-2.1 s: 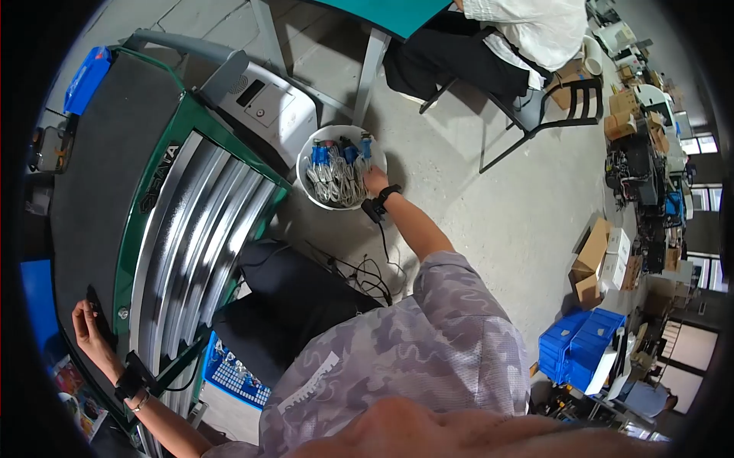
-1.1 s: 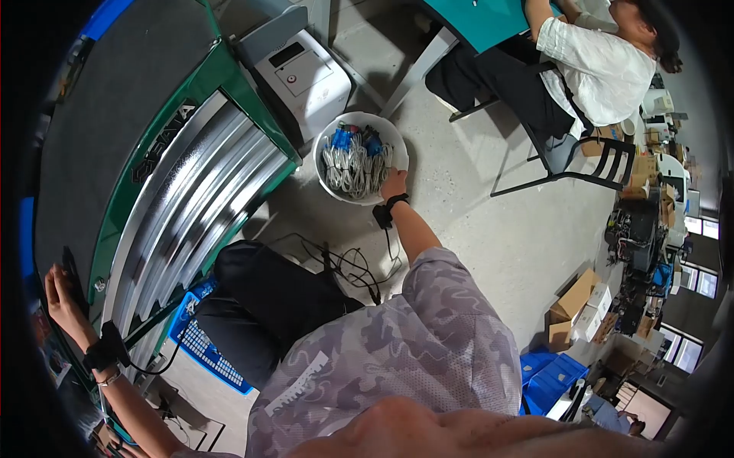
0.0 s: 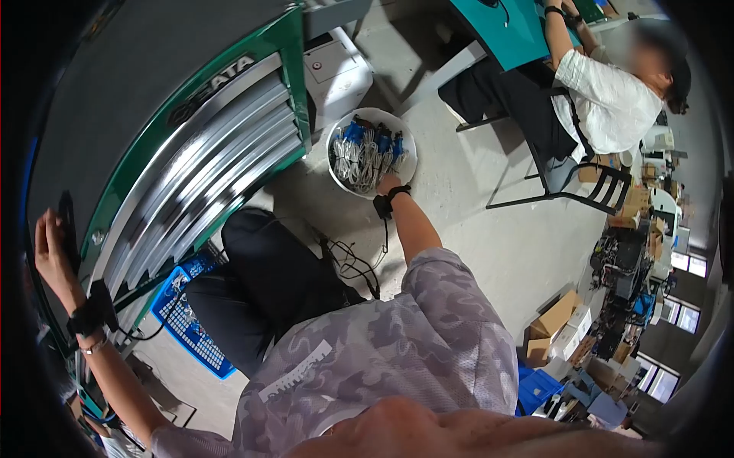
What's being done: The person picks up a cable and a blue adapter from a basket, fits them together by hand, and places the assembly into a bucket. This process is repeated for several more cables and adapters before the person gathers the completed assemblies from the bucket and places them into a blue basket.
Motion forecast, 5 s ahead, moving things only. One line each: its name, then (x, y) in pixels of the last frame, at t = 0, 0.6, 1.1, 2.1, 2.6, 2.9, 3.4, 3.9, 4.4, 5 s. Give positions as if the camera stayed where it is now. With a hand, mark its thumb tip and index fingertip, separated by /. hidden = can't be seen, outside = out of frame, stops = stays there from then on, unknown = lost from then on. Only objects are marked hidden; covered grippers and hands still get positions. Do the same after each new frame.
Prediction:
coiled silver cable with blue adapter: hidden hidden hidden hidden (198, 321) (196, 325) (160, 379) hidden (59, 196) (49, 215)
coiled silver cable with blue adapter: hidden hidden hidden hidden (199, 325) (197, 328) (156, 385) hidden hidden hidden
coiled silver cable with blue adapter: hidden hidden hidden hidden (196, 331) (194, 335) (152, 392) hidden hidden hidden
left hand: (50, 217)/(53, 213) (39, 283)/(42, 272) (179, 345)/(185, 344) (212, 318)/(223, 316) (194, 316)/(204, 320) (195, 319)/(200, 318) (159, 377)/(160, 369) unknown
right hand: (378, 187)/(385, 179) (127, 182)/(81, 161) (82, 325)/(58, 328) (92, 301)/(61, 287) (90, 293)/(61, 287) (90, 292)/(61, 284) (87, 299)/(59, 295) unknown

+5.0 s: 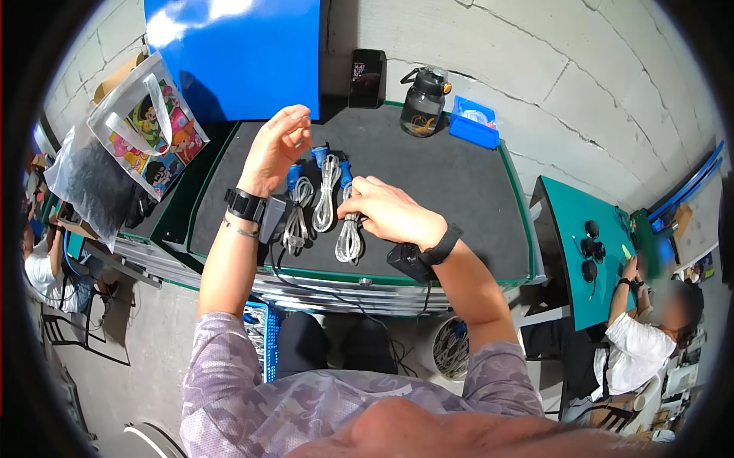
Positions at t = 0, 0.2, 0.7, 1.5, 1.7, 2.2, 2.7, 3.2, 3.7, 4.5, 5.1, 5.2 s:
coiled silver cable with blue adapter: (349, 220) (373, 142) (391, 131) (362, 171) (355, 147) (377, 141) (382, 143) (376, 152) (379, 144) (375, 171) (367, 195) (368, 194)
left hand: (295, 114)/(304, 111) (324, 128)/(334, 125) (351, 156)/(361, 156) (331, 134)/(343, 126) (317, 123)/(320, 117) (340, 152)/(339, 140) (355, 159)/(367, 156) (361, 185)/(360, 165) (361, 170)/(360, 168) (341, 142)/(353, 136) (351, 156)/(355, 156) (349, 156)/(355, 156)
right hand: (368, 216)/(348, 214) (364, 161)/(366, 144) (416, 125)/(405, 126) (372, 156)/(354, 166) (400, 142)/(381, 147) (410, 130)/(370, 146) (384, 141)/(368, 147) (399, 134)/(375, 141) (398, 140)/(382, 126) (380, 145)/(362, 151) (352, 183)/(344, 191) (351, 185)/(344, 191)

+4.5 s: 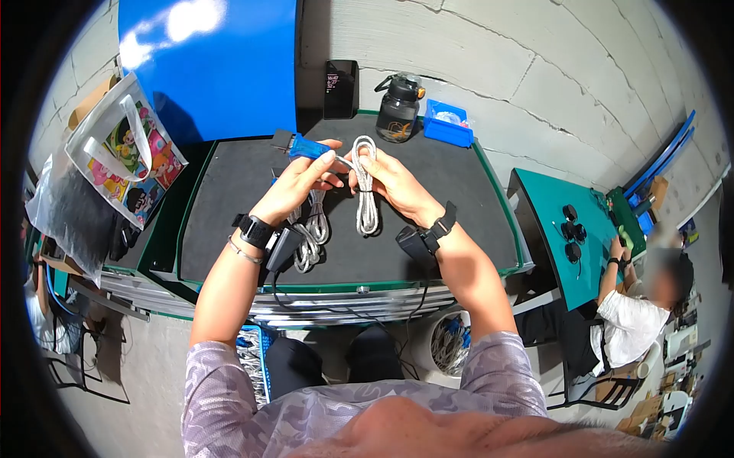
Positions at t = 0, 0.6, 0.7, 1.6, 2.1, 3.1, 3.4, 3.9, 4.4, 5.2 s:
coiled silver cable with blue adapter: (364, 180) (358, 204) (358, 203) (347, 193) (347, 176) (366, 183) (368, 177) (365, 173) (363, 178) (364, 169)
left hand: (329, 153)/(338, 147) (339, 167)/(342, 166) (337, 166)/(341, 166) (300, 134)/(310, 136) (298, 133)/(304, 134) (336, 193)/(335, 170) (330, 174)/(320, 153) (338, 181)/(338, 156) (337, 187)/(334, 166) (345, 178)/(343, 146)
right hand: (367, 154)/(348, 161) (342, 193)/(333, 202) (342, 196)/(333, 203) (342, 205)/(335, 196) (346, 195)/(345, 175) (348, 191)/(348, 169) (350, 186)/(353, 163) (350, 183)/(351, 157) (349, 188)/(348, 164) (350, 177)/(355, 154)

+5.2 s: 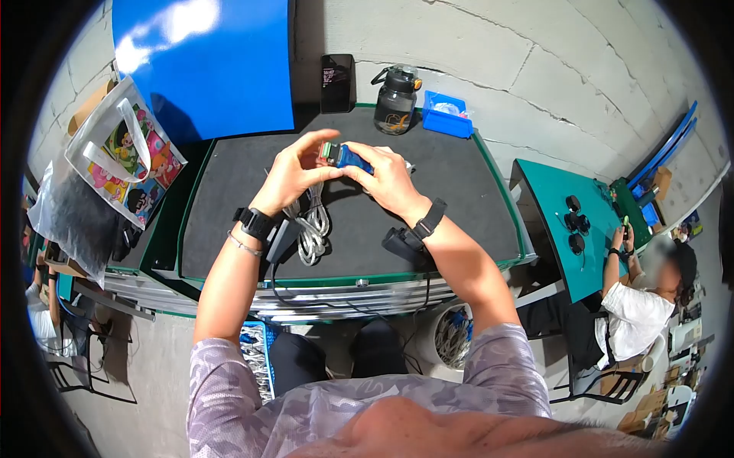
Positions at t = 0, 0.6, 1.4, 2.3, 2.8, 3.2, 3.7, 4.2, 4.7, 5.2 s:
coiled silver cable with blue adapter: (359, 161) (378, 182) (353, 149) (352, 138) (351, 140) (359, 150) (378, 171) (369, 141) stops
coiled silver cable with blue adapter: (318, 211) (318, 211) (318, 211) (318, 211) (318, 211) (318, 211) (316, 201) (348, 163) (337, 159) (349, 155)
left hand: (340, 171)/(338, 139) (353, 224)/(364, 201) (335, 165)/(333, 165) (330, 153)/(332, 155) (324, 144)/(331, 156) (325, 147)/(335, 160) (329, 194)/(326, 188) (336, 171)/(346, 150) (324, 155)/(318, 127) (297, 130)/(294, 110)
right hand: (346, 170)/(350, 147) (416, 117)/(380, 111) (369, 142)/(363, 131) (374, 143)/(362, 118) (375, 149)/(360, 119) (373, 134)/(361, 126) (373, 152)/(389, 142) (345, 169)/(342, 159) (339, 173)/(337, 155) (357, 150)/(336, 153)

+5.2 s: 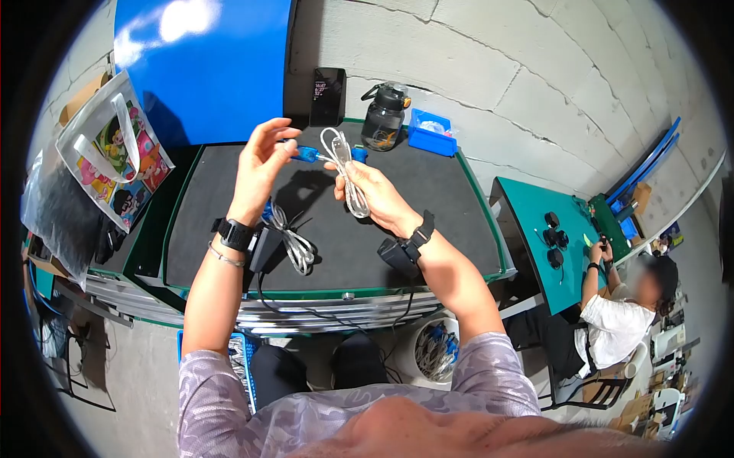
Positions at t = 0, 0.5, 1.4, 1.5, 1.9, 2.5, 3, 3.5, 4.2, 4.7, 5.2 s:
coiled silver cable with blue adapter: (360, 155) (360, 155) (360, 155) (360, 155) (360, 155) (360, 155) (360, 155) (360, 155) (374, 171) (502, 373) (472, 360)
coiled silver cable with blue adapter: (345, 171) (341, 175) (332, 187) (327, 196) (323, 195) (326, 196) (333, 186) (336, 185) (330, 204) (319, 201) (303, 199)
left hand: (293, 143)/(290, 122) (288, 141)/(291, 143) (290, 141)/(292, 150) (291, 146)/(295, 157) (288, 144)/(300, 142) (295, 153)/(300, 136) (304, 157)/(306, 136) (319, 170)/(324, 175) (317, 176)/(316, 187) (299, 171)/(304, 167) (284, 164)/(291, 166)
right hand: (350, 165)/(328, 168) (350, 169)/(328, 172) (337, 177)/(319, 189) (321, 201)/(313, 201) (325, 191)/(311, 199) (331, 184)/(305, 197) (333, 182)/(319, 186) (342, 173)/(319, 184) (371, 183)/(378, 176) (502, 384)/(500, 370) (472, 360)/(470, 356)

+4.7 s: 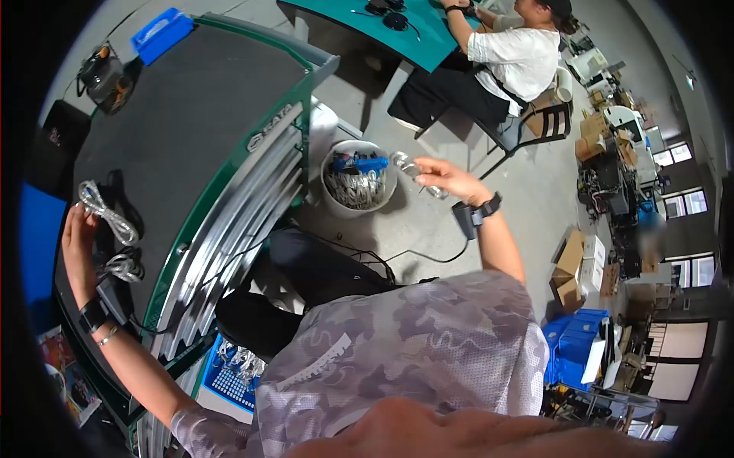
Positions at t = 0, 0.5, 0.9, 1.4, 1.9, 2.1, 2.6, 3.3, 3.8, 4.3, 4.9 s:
coiled silver cable with blue adapter: (407, 168) (385, 166) (375, 174) hidden hidden hidden hidden hidden hidden hidden hidden
coiled silver cable with blue adapter: (105, 212) (101, 226) (101, 229) (90, 205) (64, 194) (68, 183) (71, 212) (76, 215) (81, 222) (82, 221) (77, 212)
left hand: (79, 215)/(83, 203) (71, 226)/(80, 214) (72, 229)/(78, 216) (67, 211)/(74, 205) (41, 238)/(53, 225) (45, 228)/(59, 213) (44, 231)/(52, 217) (43, 230)/(54, 218) (46, 227)/(55, 231) (45, 225)/(54, 221) (44, 225)/(58, 215)
right hand: (417, 180)/(404, 166) (385, 167)/(380, 165) (381, 162)/(386, 157) (121, 154)/(113, 118) (58, 198)/(57, 196) (62, 176)/(59, 182) (60, 214)/(62, 222) (66, 206)/(77, 231) (77, 242)/(79, 231) (77, 227)/(89, 233) (67, 208)/(82, 222)

